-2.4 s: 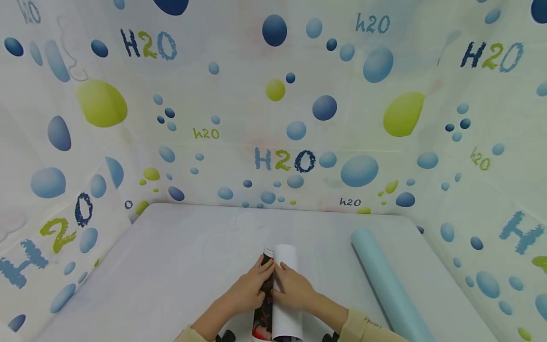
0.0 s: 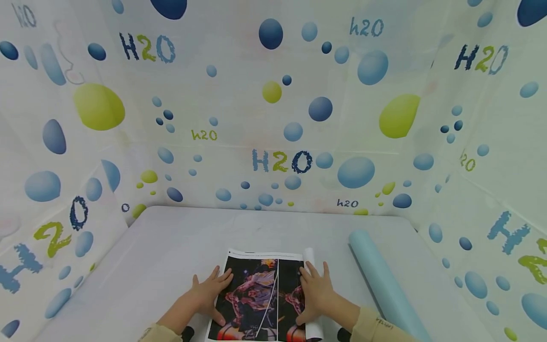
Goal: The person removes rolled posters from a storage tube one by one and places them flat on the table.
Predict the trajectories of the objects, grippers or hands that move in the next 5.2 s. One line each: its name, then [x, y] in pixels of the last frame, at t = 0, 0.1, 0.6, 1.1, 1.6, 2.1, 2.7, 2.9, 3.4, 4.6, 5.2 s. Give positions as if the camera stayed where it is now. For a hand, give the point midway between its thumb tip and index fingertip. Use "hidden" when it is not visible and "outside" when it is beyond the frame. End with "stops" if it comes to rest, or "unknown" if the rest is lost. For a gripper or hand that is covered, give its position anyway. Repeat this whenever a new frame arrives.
basketball photo poster: [270, 297] [270, 297] [274, 297] [274, 297] [274, 297] [274, 296] [274, 295] [274, 290] [275, 278] [284, 284] [286, 289]
right hand: [292, 301] [296, 300] [313, 297] unknown

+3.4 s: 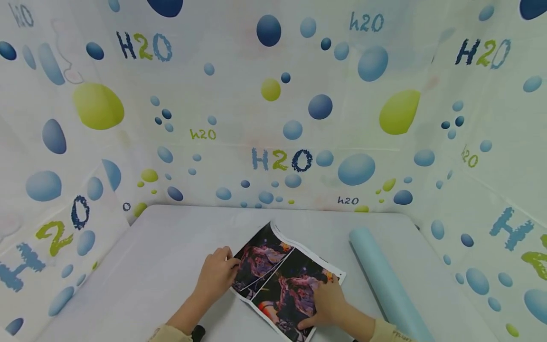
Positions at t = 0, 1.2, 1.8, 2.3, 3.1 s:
basketball photo poster: [275, 276] [285, 281] [287, 287] stops
left hand: [232, 266] [254, 317] stops
right hand: [303, 310] [299, 280] [300, 264] [300, 265] unknown

